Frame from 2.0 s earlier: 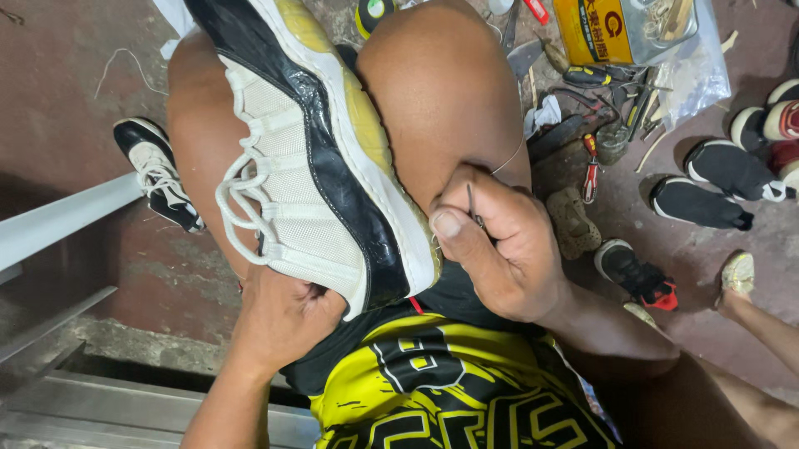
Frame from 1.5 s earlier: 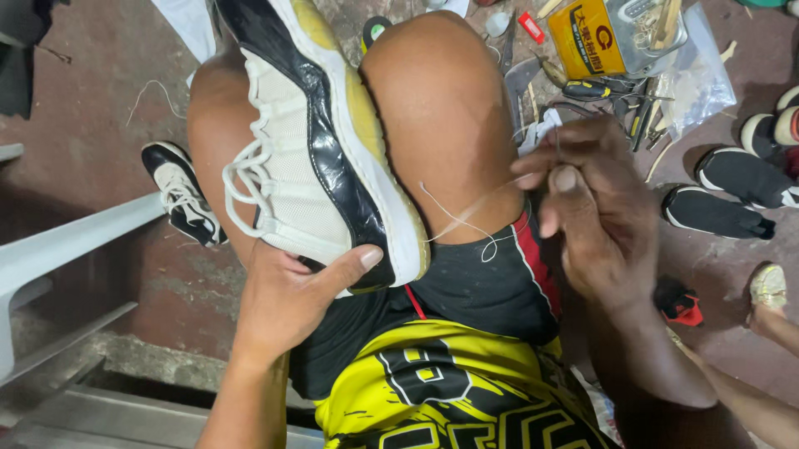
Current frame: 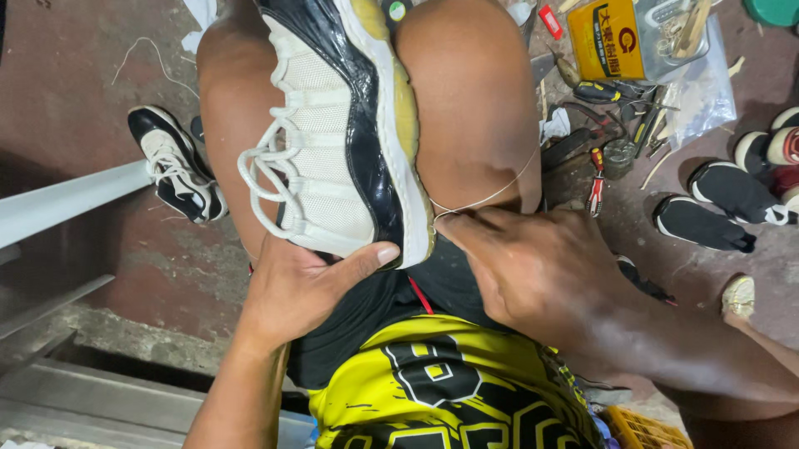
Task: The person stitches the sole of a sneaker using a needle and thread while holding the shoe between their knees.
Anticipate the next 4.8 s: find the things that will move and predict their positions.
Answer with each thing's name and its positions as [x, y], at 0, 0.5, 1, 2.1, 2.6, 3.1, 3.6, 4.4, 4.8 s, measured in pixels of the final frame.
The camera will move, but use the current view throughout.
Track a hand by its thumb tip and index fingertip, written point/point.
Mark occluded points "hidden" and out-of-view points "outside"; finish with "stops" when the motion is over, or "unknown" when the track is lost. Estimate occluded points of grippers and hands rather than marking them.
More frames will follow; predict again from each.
white and black sneaker: [343, 131] [334, 156] [331, 159] [405, 135] [380, 144] [379, 139] [382, 148] [363, 152] [332, 151]
stitching awl: hidden [496, 266] [463, 263] [528, 213] hidden hidden hidden hidden hidden
white stitching thread: [484, 200] [484, 200] [484, 200] [339, 256] [504, 253] [259, 261] [348, 288] [464, 195] [482, 178]
left hand: [384, 257]/[370, 225] [373, 269]/[367, 234] [373, 271]/[368, 231] [296, 195]/[256, 179] [365, 268]/[349, 255] [318, 284]/[324, 269] [320, 298]/[327, 297] [363, 245]/[378, 222] [343, 249]/[347, 233]
right hand: [477, 258]/[450, 223] [465, 264]/[454, 251] [425, 257]/[441, 250] [499, 222]/[506, 217] [484, 221]/[491, 219] [479, 220]/[490, 217] [482, 218]/[493, 220] [465, 243]/[479, 230] [458, 245]/[462, 225]

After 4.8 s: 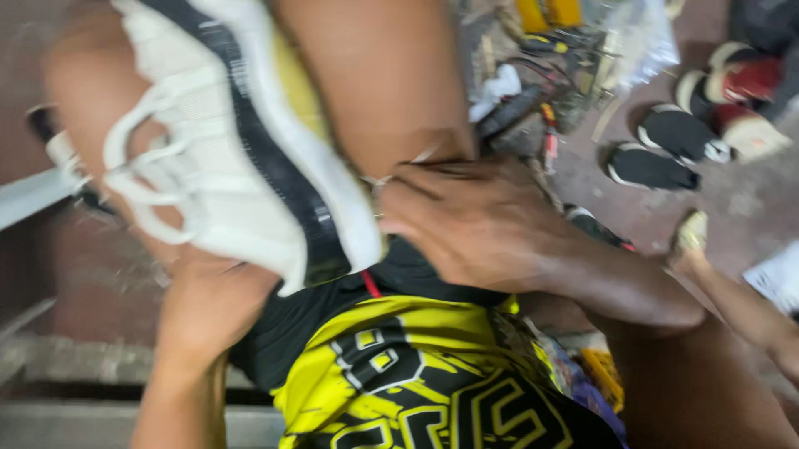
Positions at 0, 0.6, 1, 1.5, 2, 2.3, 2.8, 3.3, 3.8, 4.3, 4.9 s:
white and black sneaker: [243, 143] [245, 142] [260, 148] [274, 143] [238, 124] [238, 124] [238, 124] [238, 124] [238, 124] [238, 124] [259, 145]
stitching awl: hidden hidden [406, 218] [468, 197] [511, 207] [493, 208] [465, 225] [444, 203] [428, 221] [412, 240] [424, 230]
white stitching thread: [418, 158] [418, 157] [406, 182] [420, 198] [426, 206] [404, 174] [394, 238] [389, 224] [396, 215] [386, 222] [392, 212]
left hand: [278, 248]/[281, 231] [281, 249]/[287, 223] [297, 249]/[301, 219] [295, 250]/[301, 239] [318, 283]/[290, 277] [403, 233]/[398, 209] [344, 248]/[356, 173] [417, 268]/[363, 129] [415, 268]/[362, 137] [402, 261]/[369, 159] [281, 264]/[274, 248]
right hand: [392, 232]/[394, 211] [397, 247]/[400, 211] [387, 251]/[423, 209] [428, 211]/[489, 191] [458, 213]/[524, 205] [444, 229]/[500, 204] [430, 242]/[431, 228] [416, 184]/[424, 172] [652, 123]/[647, 86] [433, 226]/[414, 189] [372, 282]/[385, 190]

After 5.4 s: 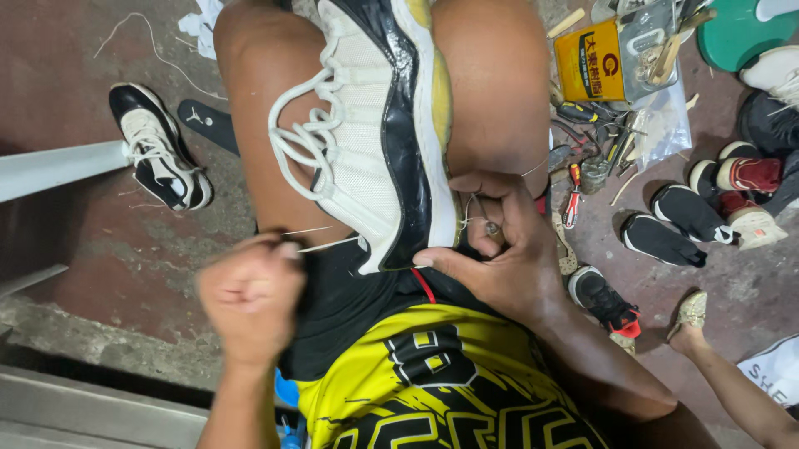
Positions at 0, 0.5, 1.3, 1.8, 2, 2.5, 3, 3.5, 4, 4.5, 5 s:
white and black sneaker: [381, 125] [407, 130] [391, 134] [374, 121] [375, 125] [361, 127] [358, 143] [364, 125] [360, 123] [359, 119] [362, 131]
stitching awl: [492, 228] [520, 205] [509, 210] [547, 240] [557, 229] [595, 190] [517, 187] hidden hidden hidden [515, 247]
white stitching thread: [327, 244] [334, 229] [485, 200] [476, 205] [463, 210] [506, 207] [467, 232] [492, 208] [494, 202] stops
left hand: [290, 247]/[261, 290] [201, 233]/[181, 226] [380, 244]/[370, 217] [361, 229]/[352, 241] [358, 227]/[344, 245] [359, 241]/[356, 240] [358, 258]/[363, 254] [398, 239]/[391, 198] [391, 240]/[382, 193] [396, 246]/[387, 229] [396, 246]/[386, 218]
right hand: [420, 258]/[459, 185] [457, 245]/[497, 164] [449, 247]/[483, 167] [495, 280]/[522, 159] [479, 261]/[506, 168] [562, 189]/[552, 211] [493, 181]/[493, 205] [570, 207]/[549, 189] [493, 252]/[469, 224] [505, 262]/[478, 218] [495, 249]/[478, 223]

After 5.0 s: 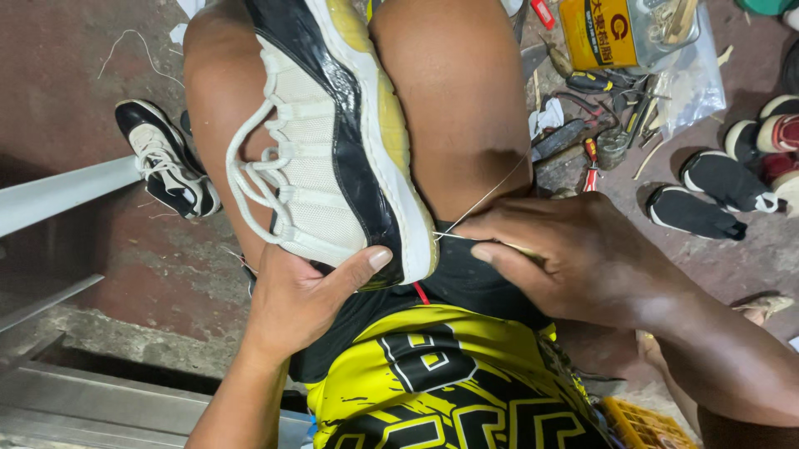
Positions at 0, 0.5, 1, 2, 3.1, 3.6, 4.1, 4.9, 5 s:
white and black sneaker: [335, 140] [334, 141] [331, 146] [408, 112] [352, 137] [351, 143] [337, 154] [350, 118] [350, 118]
stitching awl: [506, 246] [489, 247] [459, 237] [534, 202] hidden hidden [497, 213] [559, 207] [558, 213]
white stitching thread: [481, 200] [481, 200] [437, 223] [344, 273] [450, 212] [501, 180] [468, 200] [479, 204] [475, 202]
left hand: [382, 253]/[371, 225] [383, 255]/[376, 216] [377, 250]/[371, 215] [283, 308]/[288, 309] [360, 247]/[370, 217] [357, 248]/[366, 216] [361, 258]/[368, 239] [305, 265]/[288, 257] [358, 272]/[331, 259]
right hand: [486, 249]/[465, 223] [462, 242]/[450, 231] [432, 234]/[442, 229] [492, 202]/[494, 206] [460, 248]/[475, 235] [459, 246]/[471, 227] [470, 245]/[522, 213] [527, 218]/[602, 217] [518, 227]/[589, 224]

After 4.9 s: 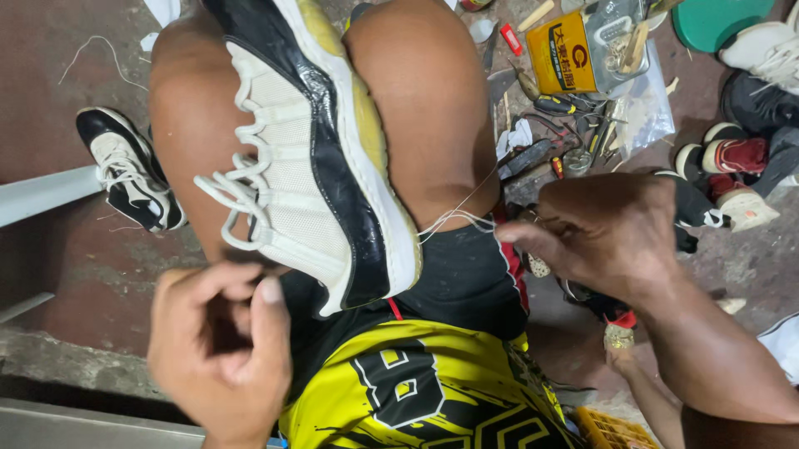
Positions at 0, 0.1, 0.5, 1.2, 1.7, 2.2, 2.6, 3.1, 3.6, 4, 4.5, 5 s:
white and black sneaker: [318, 156] [318, 156] [318, 156] [318, 156] [318, 156] [318, 156] [318, 156] [318, 156] [324, 160] [329, 142] [340, 166] [309, 173]
stitching awl: [531, 222] [531, 228] [526, 230] [495, 228] [525, 253] [541, 203] [549, 175] [490, 234] [462, 250] [456, 241] [477, 221] [467, 215]
white stitching thread: [456, 218] [452, 216] [463, 217] [435, 223] [447, 265] [464, 195] [447, 237] [436, 226] [434, 228] [287, 271] [298, 278] [274, 295]
left hand: [278, 281]/[259, 273] [333, 288]/[304, 275] [457, 246]/[454, 228] [413, 239]/[411, 224] [424, 269]/[437, 193] [457, 284]/[427, 152] [474, 268]/[445, 137] [334, 283]/[346, 264] [330, 269]/[321, 263] [247, 283]/[224, 328] [185, 273]/[155, 272] [239, 206]/[184, 217]
right hand: [501, 232]/[572, 231] [492, 241]/[559, 238] [481, 248]/[535, 235] [439, 267]/[449, 213] [479, 280]/[485, 273] [582, 139]/[592, 138] [591, 198]/[582, 173] [486, 244]/[465, 201] [404, 294]/[427, 207] [388, 284]/[417, 200] [429, 271]/[452, 190] [423, 262]/[442, 190]

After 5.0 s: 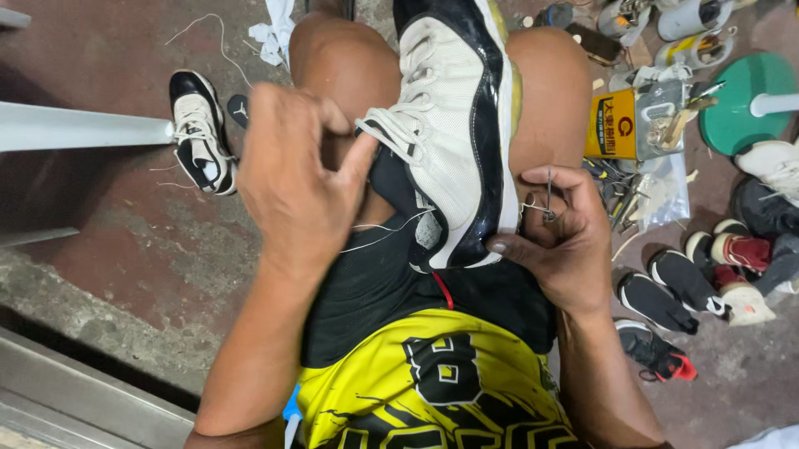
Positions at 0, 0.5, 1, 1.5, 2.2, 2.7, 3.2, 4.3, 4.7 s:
white and black sneaker: [459, 131] [457, 126] [449, 123] [429, 130] [426, 141] [433, 121] [443, 124] [435, 134] [433, 133]
stitching awl: [549, 215] [542, 234] [532, 229] [638, 211] [594, 197] hidden hidden [513, 240] [499, 246]
white stitching thread: [387, 231] [524, 212] [498, 220] [560, 222] [520, 238] [515, 217] stops
left hand: [379, 148]/[346, 139] [419, 225]/[414, 219] [389, 223]/[385, 234] [393, 242]/[404, 232] [400, 249]/[410, 234] [426, 235]/[424, 202] [440, 229]/[436, 186] [418, 251]/[410, 251] [428, 268]/[420, 238]
right hand: [494, 249]/[531, 188] [491, 264]/[538, 171] [499, 254]/[516, 184] [612, 213]/[594, 229] [578, 190]/[576, 216] [590, 228]/[573, 202] [524, 264]/[505, 227] [528, 252]/[511, 229] [512, 256]/[502, 244]

